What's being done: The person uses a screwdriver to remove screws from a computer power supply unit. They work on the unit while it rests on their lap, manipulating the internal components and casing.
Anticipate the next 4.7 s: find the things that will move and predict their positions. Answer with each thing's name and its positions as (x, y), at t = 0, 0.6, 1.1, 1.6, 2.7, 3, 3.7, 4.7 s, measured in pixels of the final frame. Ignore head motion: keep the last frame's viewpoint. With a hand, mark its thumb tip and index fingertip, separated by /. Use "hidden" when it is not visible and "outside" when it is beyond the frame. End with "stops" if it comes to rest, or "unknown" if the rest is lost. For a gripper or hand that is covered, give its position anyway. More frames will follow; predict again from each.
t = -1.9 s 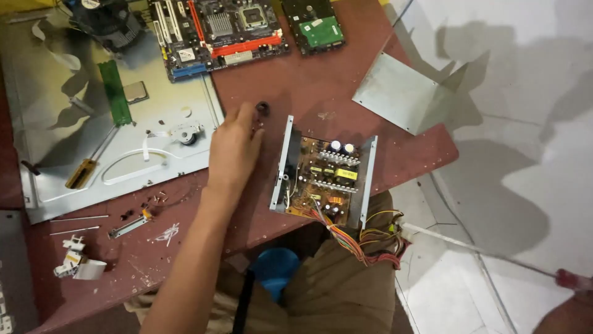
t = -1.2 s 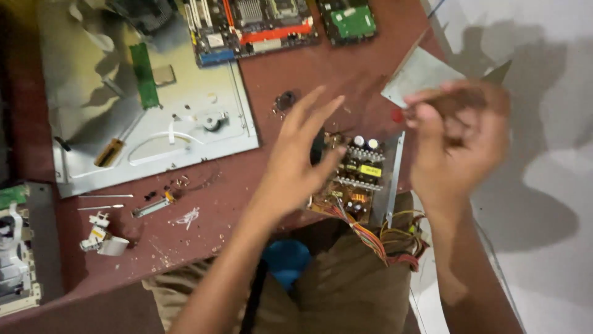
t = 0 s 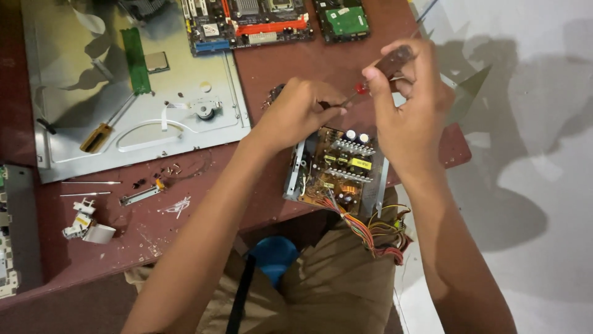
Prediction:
long screwdriver with translucent red handle: (369, 83) (366, 80) (350, 77) hidden (365, 85) (352, 83) (352, 77) (391, 67)
left hand: (345, 113)/(348, 114) (343, 111)/(345, 114) (343, 110)/(321, 117) (347, 103)/(340, 111) (359, 105)/(347, 104) (356, 104)/(341, 108) (354, 94)/(351, 98) (341, 86)/(327, 99)
right hand: (372, 69)/(386, 57) (366, 66)/(381, 55) (348, 55)/(368, 57) (350, 84)/(345, 41) (362, 51)/(378, 44) (342, 62)/(367, 22) (371, 67)/(352, 62) (412, 57)/(392, 44)

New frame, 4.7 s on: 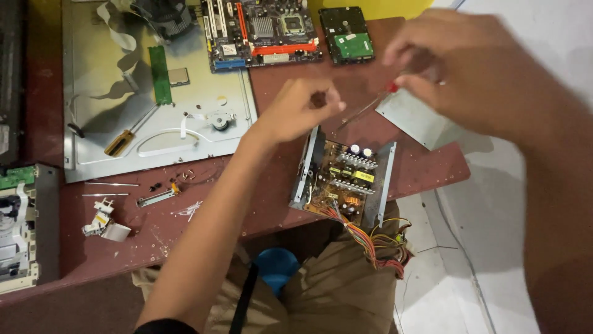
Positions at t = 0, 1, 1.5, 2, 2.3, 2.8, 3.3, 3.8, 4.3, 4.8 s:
long screwdriver with translucent red handle: (391, 89) (523, 252) (507, 243) (500, 157) (446, 114) (431, 116) (431, 112) (435, 116) (425, 114) (433, 112)
left hand: (347, 104)/(334, 115) (333, 137)/(343, 126) (280, 116)/(278, 123) (417, 166)/(428, 147) (394, 143)/(383, 146) (386, 147)/(384, 146) (397, 141)/(405, 137) (406, 143)/(399, 136) (405, 142)/(402, 129) (415, 142)/(400, 134)
right hand: (409, 81)/(392, 70) (544, 283)/(543, 293) (532, 287)/(548, 271) (550, 161)/(577, 150) (449, 106)/(472, 78) (434, 111)/(446, 90) (423, 117)/(431, 102) (418, 113)/(437, 102) (417, 118)/(429, 111) (414, 116)/(432, 110)

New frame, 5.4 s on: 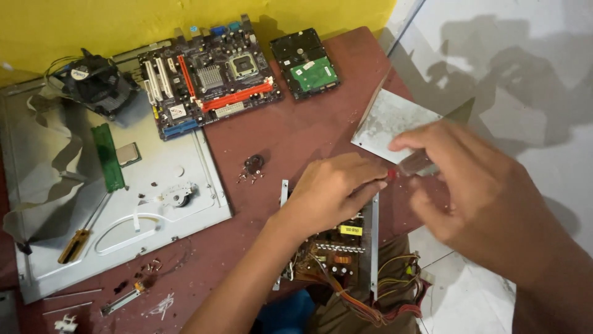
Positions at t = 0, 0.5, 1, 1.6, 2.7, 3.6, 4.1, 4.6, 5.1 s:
long screwdriver with translucent red handle: (400, 171) (398, 172) (401, 172) (392, 162) hidden (359, 221) (345, 203) (354, 208) (359, 212)
open power supply unit with colored wires: (329, 238) (329, 238) (329, 238) (329, 238) (327, 260) (318, 276) (317, 256) (312, 224) (312, 230)
left hand: (380, 184)/(382, 181) (375, 189)/(382, 186) (378, 184)/(384, 182) (391, 190)/(377, 175) (341, 217)/(332, 212) outside/(288, 267) (293, 288)/(289, 253) (336, 170)/(349, 176) (337, 171)/(326, 201)
right hand: (423, 180)/(400, 150) (425, 184)/(405, 146) (416, 182)/(398, 146) (382, 174)/(400, 150) unknown

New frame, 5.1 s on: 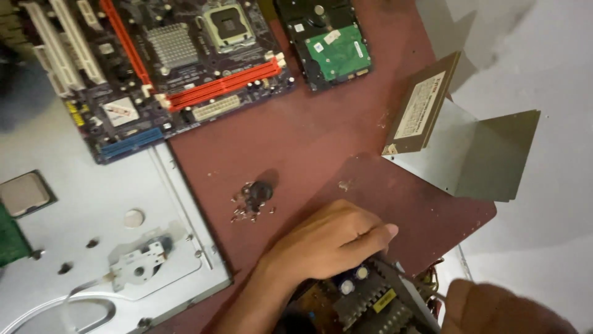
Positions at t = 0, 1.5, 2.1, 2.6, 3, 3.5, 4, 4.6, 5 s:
long screwdriver with translucent red handle: (426, 289) outside (489, 333) outside outside outside (432, 317) (454, 333) (434, 311)
open power supply unit with colored wires: (357, 311) outside outside outside outside outside outside outside outside
left hand: (393, 227)/(366, 257) (389, 246)/(358, 262) (396, 277)/(407, 270) (383, 284)/(391, 273) (383, 286)/(381, 293) (393, 297)/(410, 291) (398, 298)/(414, 294) (397, 293)/(415, 292) (401, 290)/(416, 290)

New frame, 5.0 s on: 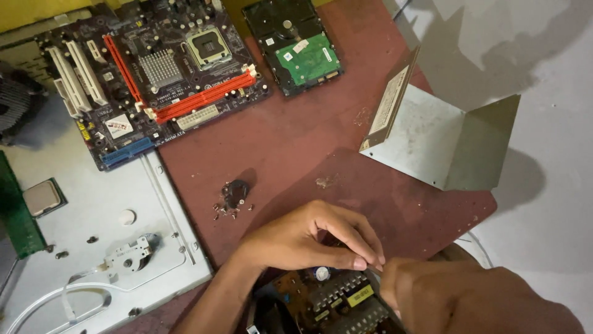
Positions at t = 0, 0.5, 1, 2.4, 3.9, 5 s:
long screwdriver with translucent red handle: (375, 272) (405, 291) (406, 311) (456, 321) (426, 281) (465, 303)
open power supply unit with colored wires: (334, 307) (337, 308) (349, 318) (358, 322) (373, 322) (342, 316)
left hand: (366, 266)/(379, 265) (368, 267)/(378, 263) (391, 267)/(390, 274) (400, 284)/(388, 281) (410, 259)/(389, 269) (338, 241)/(352, 250)
right hand: outside outside/(429, 280) (432, 313)/(405, 304) outside/(405, 291) (374, 325)/(407, 257) (437, 279)/(446, 282)

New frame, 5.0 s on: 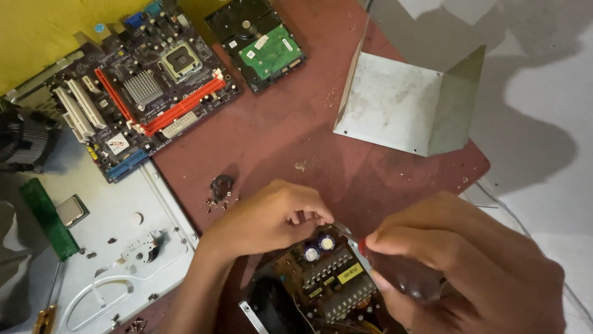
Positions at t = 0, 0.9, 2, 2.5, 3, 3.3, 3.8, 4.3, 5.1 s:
long screwdriver with translucent red handle: (385, 262) (377, 261) (370, 270) (373, 264) (385, 280) (388, 290) (392, 290) (388, 283) (387, 292)
left hand: (316, 222)/(331, 229) (315, 231)/(326, 228) (363, 239)/(331, 243) (356, 238)/(328, 242) (359, 230)/(332, 243) (365, 248)/(351, 244) (364, 251)/(358, 245) (363, 246)/(358, 245) (357, 243)/(337, 256)
right hand: (361, 242)/(367, 244) (363, 258)/(362, 243) (326, 260)/(352, 253) (327, 256)/(343, 223) (330, 258)/(347, 238) (335, 263)/(355, 237) (338, 249)/(362, 246) (328, 261)/(361, 243) (390, 289)/(350, 246)

